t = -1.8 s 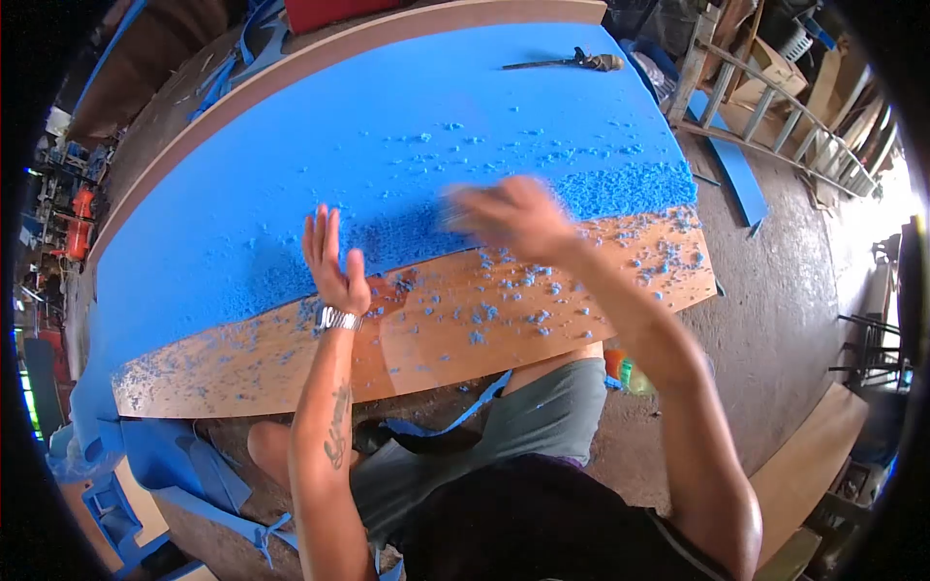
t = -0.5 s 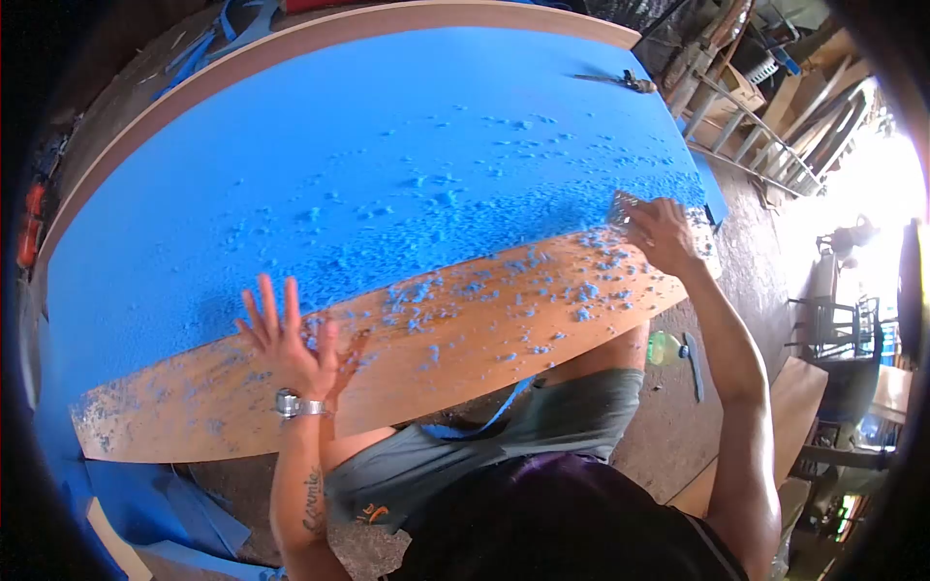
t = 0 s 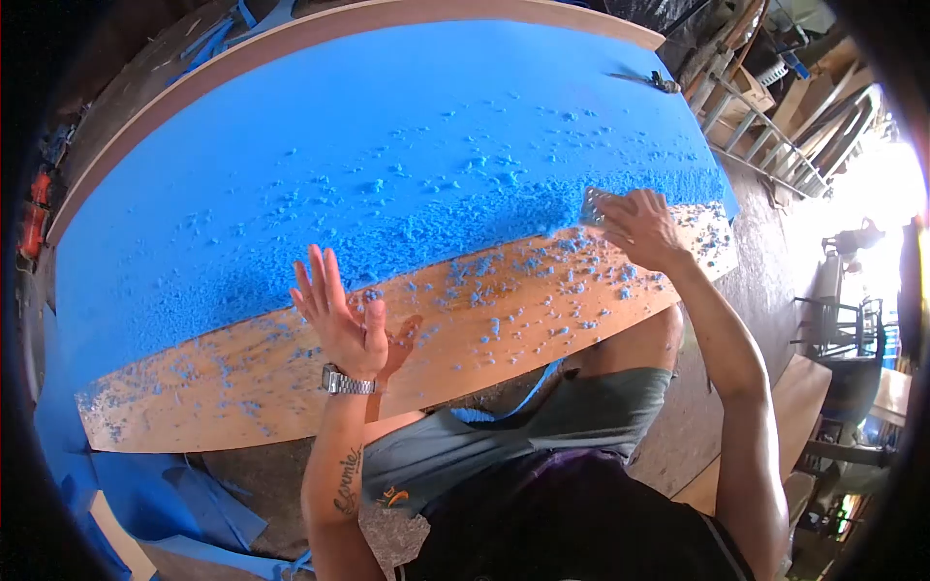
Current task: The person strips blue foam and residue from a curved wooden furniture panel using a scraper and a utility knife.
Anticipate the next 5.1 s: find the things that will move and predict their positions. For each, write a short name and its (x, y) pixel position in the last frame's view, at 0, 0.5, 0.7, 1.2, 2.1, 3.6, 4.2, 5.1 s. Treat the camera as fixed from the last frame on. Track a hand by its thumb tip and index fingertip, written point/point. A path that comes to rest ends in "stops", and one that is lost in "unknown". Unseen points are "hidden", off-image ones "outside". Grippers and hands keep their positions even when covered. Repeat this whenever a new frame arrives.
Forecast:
wooden block scraper: (602, 209) (575, 217) (400, 240) (405, 248) (395, 244) (408, 243) (233, 302) (284, 291)
left hand: (381, 300)/(326, 253) (239, 327)/(202, 300) (237, 322)/(202, 297) (236, 324)/(201, 299) (244, 315)/(203, 297) (226, 322)/(193, 305) (175, 374)/(147, 340) (127, 369)/(108, 355)
right hand: (595, 237)/(585, 204) (562, 244)/(544, 218) (440, 264)/(418, 234) (445, 274)/(425, 251) (426, 269)/(399, 238) (421, 279)/(391, 244) (264, 323)/(241, 294) (290, 325)/(271, 296)

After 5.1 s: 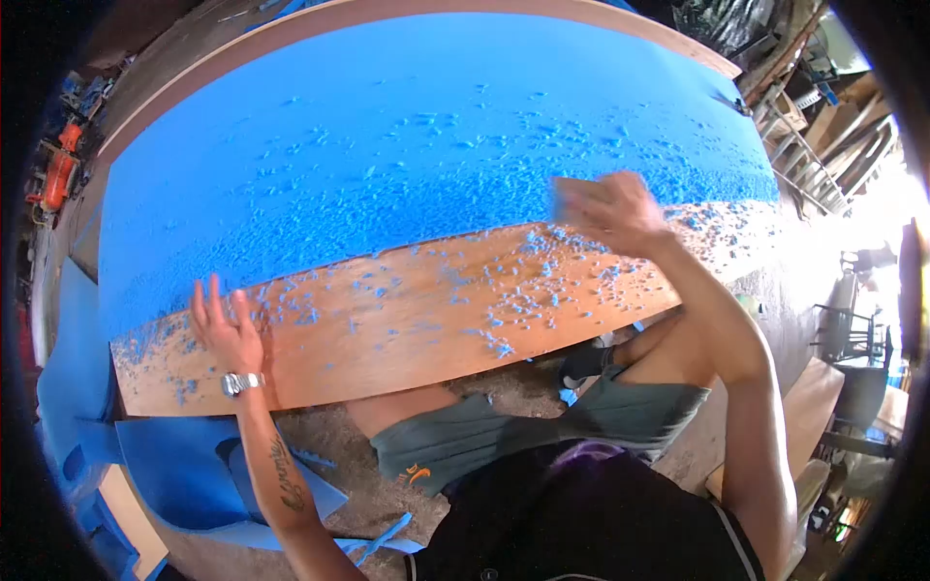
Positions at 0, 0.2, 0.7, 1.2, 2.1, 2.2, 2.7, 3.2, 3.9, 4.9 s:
wooden block scraper: (574, 200) (365, 240) (361, 230) (329, 236) (412, 235) (305, 254) (687, 230) (666, 238) (747, 213) (704, 199)
left hand: (242, 295)/(209, 276) (205, 291)/(178, 282) unknown
right hand: (570, 232)/(551, 204) (406, 259)/(387, 230) (406, 257)/(380, 228) (365, 265)/(340, 232) (412, 270)/(389, 238) (336, 281)/(312, 249) (675, 259)/(682, 227) (658, 263)/(679, 234) (736, 220)/(742, 202) (713, 209)/(718, 201)

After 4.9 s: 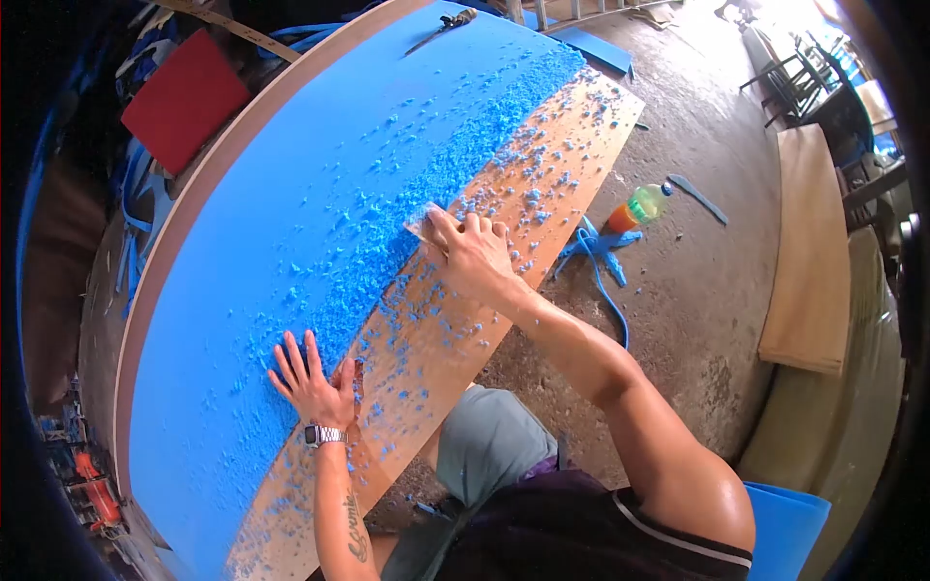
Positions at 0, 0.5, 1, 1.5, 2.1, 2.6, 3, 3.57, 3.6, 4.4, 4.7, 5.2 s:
wooden block scraper: (424, 227) (477, 151) (392, 270) (511, 140) (523, 148) (416, 207) (273, 414) (255, 487) (256, 489) (215, 556) (229, 534) (226, 536)
right hand: (443, 225)/(451, 200) (465, 175)/(479, 158) (407, 289)/(402, 250) (506, 151)/(520, 135) (506, 160)/(535, 133) (415, 249)/(409, 211) (308, 450)/(282, 415) (306, 499)/(284, 457) (306, 503)/(282, 460) (230, 562)/(215, 551) (243, 544)/(229, 534) (243, 548)/(225, 537)

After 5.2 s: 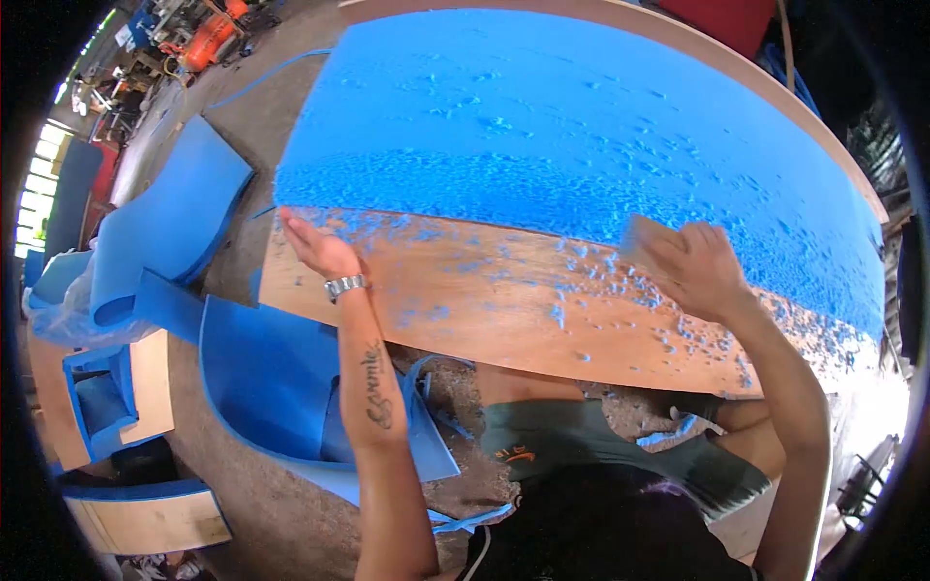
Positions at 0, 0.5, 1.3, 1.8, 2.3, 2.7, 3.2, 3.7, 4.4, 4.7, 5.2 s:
wooden block scraper: (647, 241) (549, 223) (806, 301) (841, 314) (854, 309) (859, 316) (879, 336) (880, 372) (885, 294) (870, 410) hidden
left hand: (290, 220)/(284, 210) (300, 210)/(303, 198) (309, 199)/(303, 195) (419, 196)/(389, 174) (735, 237)/(732, 197) (780, 268)/(778, 230) (765, 259)/(764, 224) (774, 261)/(772, 227) (736, 358)/(733, 318) (581, 493)/(527, 489) (758, 492)/(716, 500)
right hand: (641, 277)/(629, 236) (545, 249)/(532, 225) (789, 317)/(793, 291) (831, 320)/(832, 302) (845, 320)/(850, 303) (852, 331)/(859, 312) (873, 341)/(877, 331) (874, 367)/(883, 363) (886, 314)/(889, 291) (873, 420)/(867, 410) unknown

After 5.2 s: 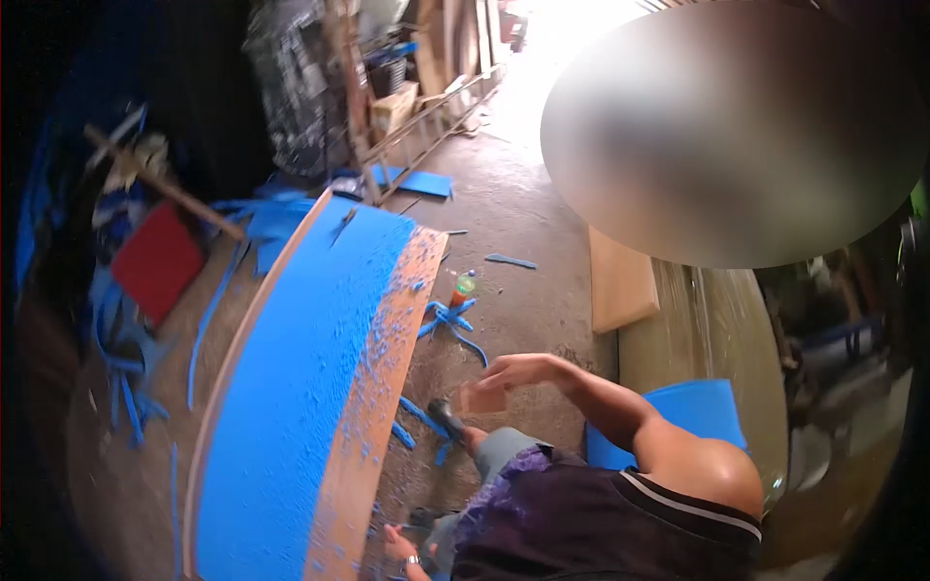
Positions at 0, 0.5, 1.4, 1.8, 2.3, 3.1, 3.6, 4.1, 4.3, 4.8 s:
wooden block scraper: (481, 397) (609, 404) (634, 311) (624, 288) (540, 172) (511, 266) (505, 251) (501, 282) (506, 303) (517, 304)
long-bladed knife with dark handle: (344, 222) (344, 222) (344, 222) (344, 222) (344, 222) (344, 222) (384, 221) (425, 220) (446, 229) (441, 238)
left hand: (380, 524)/(390, 528) (382, 486)/(378, 491) (505, 360)/(488, 368) (533, 254)/(521, 258) (565, 351)/(566, 359) (506, 264)/(513, 261) (502, 249)/(509, 244) (501, 278)/(510, 276) (503, 294)/(507, 304) (520, 298)/(520, 307)
right hand: (484, 389)/(482, 393) (616, 407)/(619, 411) (639, 311)/(640, 318) (630, 288)/(633, 294) (549, 175)/(548, 178) (465, 210)/(462, 213) (354, 222)/(342, 218) (437, 221)/(436, 220) (453, 231)/(452, 230) (450, 251)/(443, 243)

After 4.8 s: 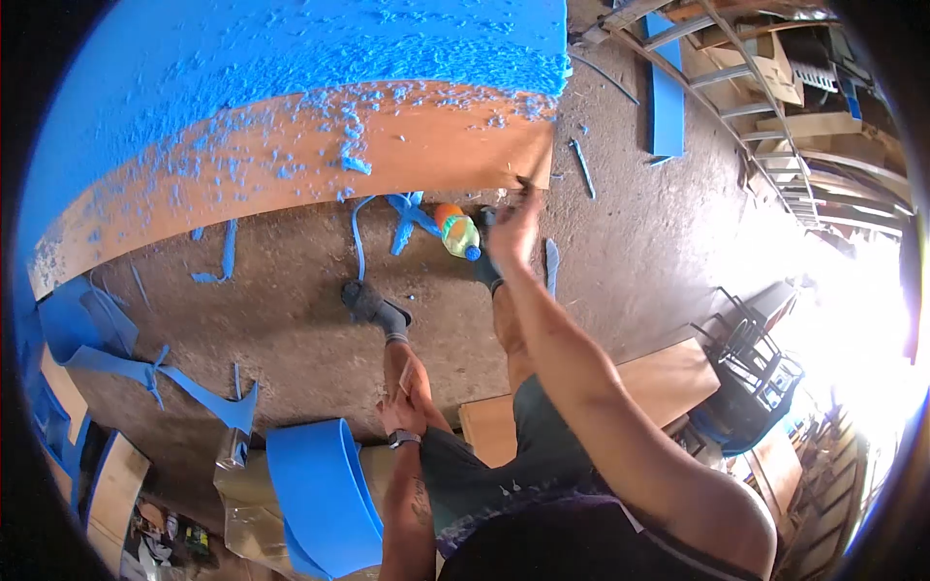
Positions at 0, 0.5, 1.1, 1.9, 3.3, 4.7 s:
wooden block scraper: (405, 379) (395, 374) (352, 374) (306, 366) (160, 380) (151, 383)
long-bladed knife with dark handle: (526, 183) (458, 171) (234, 236) (206, 240) (103, 278) (68, 291)
left hand: (415, 388)/(404, 381) (406, 384)/(395, 371) (360, 382)/(357, 379) (304, 374)/(307, 372) (160, 389)/(165, 389) (151, 392)/(157, 389)
right hand: (495, 213)/(515, 189) (446, 224)/(459, 180) (278, 266)/(267, 230) (234, 269)/(229, 236) (127, 302)/(118, 273) (85, 308)/(79, 285)

